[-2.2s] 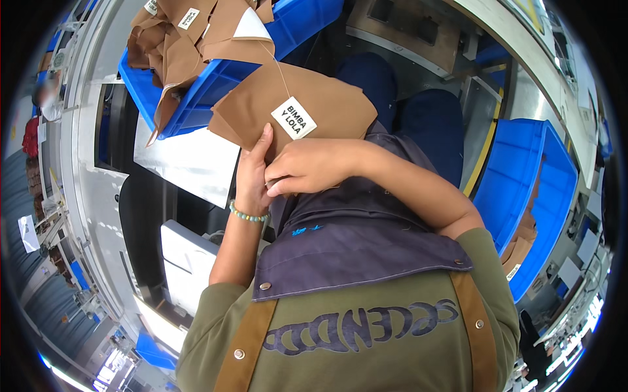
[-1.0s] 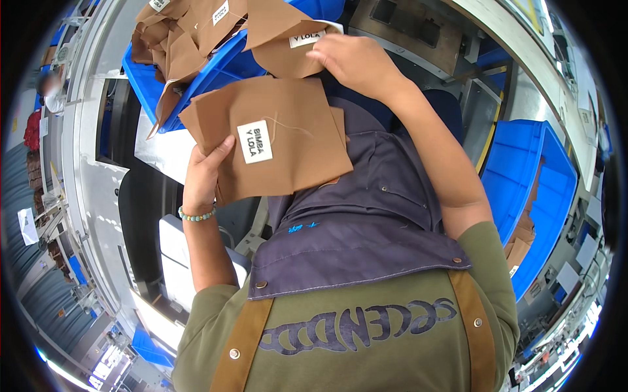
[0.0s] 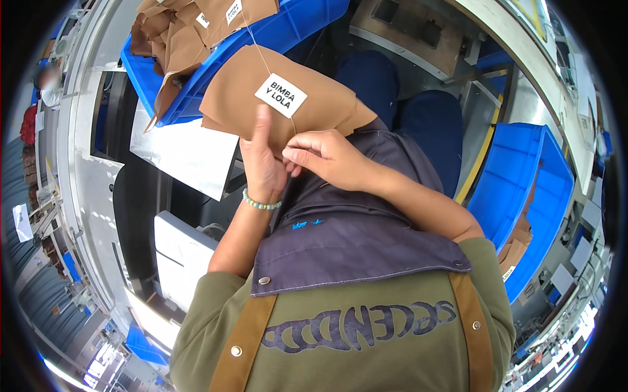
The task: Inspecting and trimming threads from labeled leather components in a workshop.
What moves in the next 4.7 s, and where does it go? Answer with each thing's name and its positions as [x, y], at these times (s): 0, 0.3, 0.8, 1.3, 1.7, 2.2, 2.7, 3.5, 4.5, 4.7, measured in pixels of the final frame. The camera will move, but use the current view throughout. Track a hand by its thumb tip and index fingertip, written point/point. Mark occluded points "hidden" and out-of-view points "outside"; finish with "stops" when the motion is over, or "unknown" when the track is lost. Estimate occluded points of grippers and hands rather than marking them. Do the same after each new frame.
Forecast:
stack of brown labeled leather pieces: [285, 108] [271, 119] [261, 141] [271, 134] [288, 112] [284, 136] [287, 135] [294, 117] [324, 144] [320, 127]
brown labeled leather piece: [281, 96] [264, 116] [258, 146] [262, 123] hidden hidden hidden hidden hidden hidden
brown labeled leather piece: [235, 14] [235, 14] [285, 40] [317, 31] [290, 104] [281, 135] [286, 137] hidden hidden hidden
brown labeled leather piece: hidden hidden hidden hidden [209, 44] [209, 44] [288, 37] [303, 88] [320, 136] [314, 122]
brown labeled leather piece: hidden hidden hidden hidden hidden hidden hidden [214, 31] [238, 57] [294, 37]
left hand: [250, 111]/[263, 99] [240, 123]/[246, 111] [234, 148]/[241, 135] [246, 127]/[249, 116] [245, 134]/[259, 113] [257, 132]/[263, 122] [256, 131]/[266, 125] [263, 114]/[271, 103] [294, 140]/[304, 129] [286, 131]/[294, 121]
right hand: [288, 157]/[290, 166] [314, 55]/[288, 71] [311, 83]/[315, 77] [340, 49]/[338, 52] [293, 159]/[298, 158] [297, 53]/[279, 67] [340, 69]/[345, 63] [314, 179]/[323, 168] [285, 84]/[290, 87] [350, 52]/[353, 48]

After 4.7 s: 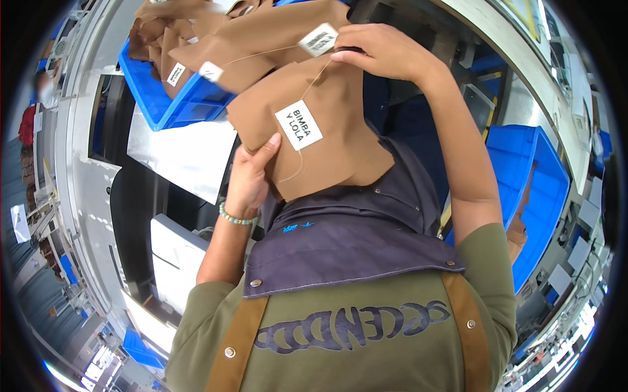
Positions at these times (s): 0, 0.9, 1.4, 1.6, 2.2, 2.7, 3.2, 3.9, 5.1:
stack of brown labeled leather pieces: [309, 132] [327, 107] [264, 110] [292, 111] [314, 107] [288, 140] [280, 138] [282, 131] [512, 245]
brown labeled leather piece: [304, 127] [332, 103] [257, 96] [281, 96] hidden hidden hidden hidden hidden
brown labeled leather piece: [285, 44] [403, 46] [418, 37] [396, 20] [343, 112] [304, 144] [288, 142] [289, 140] hidden
brown labeled leather piece: hidden [363, 43] [363, 43] [363, 43] [363, 43] [363, 43] [352, 30] [350, 38] [333, 82]
left hand: [276, 137]/[284, 127] [311, 107]/[314, 103] [238, 110]/[243, 98] [270, 111]/[274, 100] [290, 125]/[310, 115] [272, 131]/[262, 119] [254, 132]/[249, 119] [256, 130]/[252, 120] [507, 153]/[508, 148]
right hand: [338, 59]/[342, 54] [407, 47]/[410, 43] [443, 26]/[442, 23] [482, 32]/[452, 28] [322, 159]/[322, 165] [357, 72]/[333, 88] [331, 85]/[339, 75] [342, 59]/[355, 56] [317, 85]/[320, 92]

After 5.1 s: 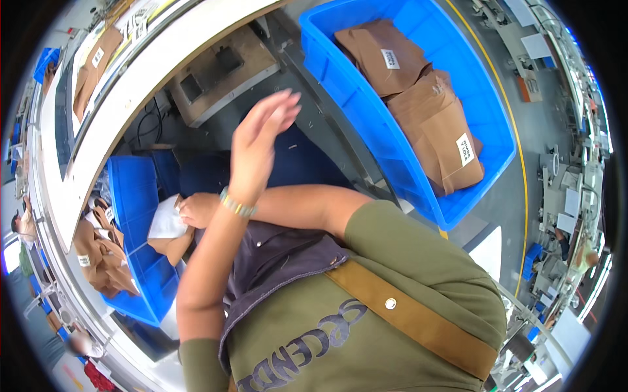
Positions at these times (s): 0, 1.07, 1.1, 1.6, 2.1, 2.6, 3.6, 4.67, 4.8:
brown labeled leather piece: [171, 229] [145, 293] [146, 292] [155, 312] [147, 326] [151, 326] [166, 319] [184, 344] [186, 349]
brown labeled leather piece: hidden [121, 253] [121, 253] [121, 253] [127, 253] [127, 255] [142, 284] [203, 306] [204, 310]
left hand: [281, 111]/[290, 96] [164, 254]/[170, 243] [167, 254]/[172, 243] [199, 272]/[198, 262] [166, 292]/[170, 290] [163, 304]/[159, 296] [179, 298]/[171, 283] [195, 329]/[194, 321] [193, 329]/[192, 322]
right hand: [182, 221]/[191, 218] [217, 282]/[215, 273] [219, 286]/[216, 277] [155, 277]/[158, 275] [146, 257]/[146, 248] [150, 263]/[152, 252] [153, 296]/[168, 301] [170, 292]/[170, 283] [172, 283]/[169, 273]

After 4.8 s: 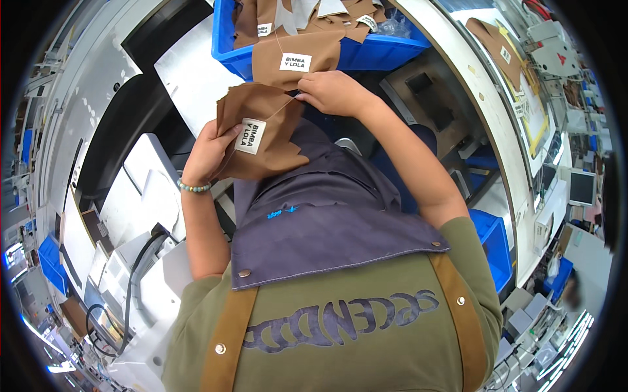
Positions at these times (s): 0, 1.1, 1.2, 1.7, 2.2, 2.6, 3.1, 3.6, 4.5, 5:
brown labeled leather piece: [257, 135] [298, 125] [292, 128] [277, 129] [313, 130] [334, 122] [326, 121] [299, 113] [294, 129] [291, 128]
brown labeled leather piece: [294, 61] [303, 123] [297, 128] [277, 129] hidden hidden hidden hidden hidden hidden
brown labeled leather piece: hidden [326, 32] [324, 38] [329, 43] [336, 94] [344, 102] [335, 107] [311, 112] [300, 131] [293, 127]
brown labeled leather piece: hidden hidden hidden hidden [324, 31] [324, 31] [324, 31] [324, 31] [324, 31] [323, 53]
left hand: [240, 124]/[247, 121] [290, 121]/[293, 112] [281, 123]/[284, 112] [262, 117]/[266, 110] [304, 108]/[316, 110] [313, 102]/[331, 104] [296, 98]/[320, 96] [307, 112]/[303, 102] [274, 122]/[281, 121] [290, 110]/[279, 107]
right hand: [300, 96]/[307, 90] [313, 72]/[301, 83] [308, 87]/[304, 89] [337, 73]/[344, 75] [356, 120]/[338, 134] [371, 130]/[352, 139] [354, 128]/[339, 138] [360, 118]/[346, 115] [306, 73]/[295, 74] [326, 95]/[333, 89]

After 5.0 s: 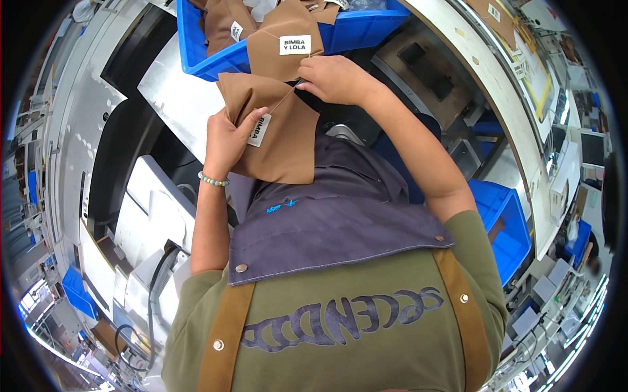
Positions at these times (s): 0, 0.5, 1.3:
brown labeled leather piece: [270, 129] [263, 127] [291, 129]
brown labeled leather piece: [286, 44] [301, 41] [281, 77]
left hand: [265, 111]/[255, 110] [254, 106]/[248, 106] [269, 119]/[285, 113]
right hand: [301, 87]/[308, 79] [312, 68]/[319, 68] [303, 111]/[293, 113]

